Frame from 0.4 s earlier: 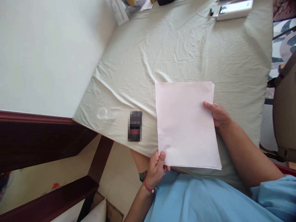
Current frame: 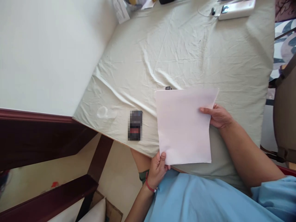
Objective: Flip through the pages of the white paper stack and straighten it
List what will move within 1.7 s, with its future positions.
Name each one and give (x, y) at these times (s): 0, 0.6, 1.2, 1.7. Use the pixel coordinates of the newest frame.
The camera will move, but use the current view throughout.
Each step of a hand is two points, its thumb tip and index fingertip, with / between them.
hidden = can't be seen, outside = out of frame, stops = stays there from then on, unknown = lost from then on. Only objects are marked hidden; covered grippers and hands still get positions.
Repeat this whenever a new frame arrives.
left hand: (165, 152)/(168, 160) (164, 144)/(161, 144) (167, 133)/(169, 133) (164, 131)/(169, 132)
right hand: (198, 109)/(195, 105) (196, 108)/(194, 106) (192, 110)/(189, 109) (191, 108)/(190, 108)

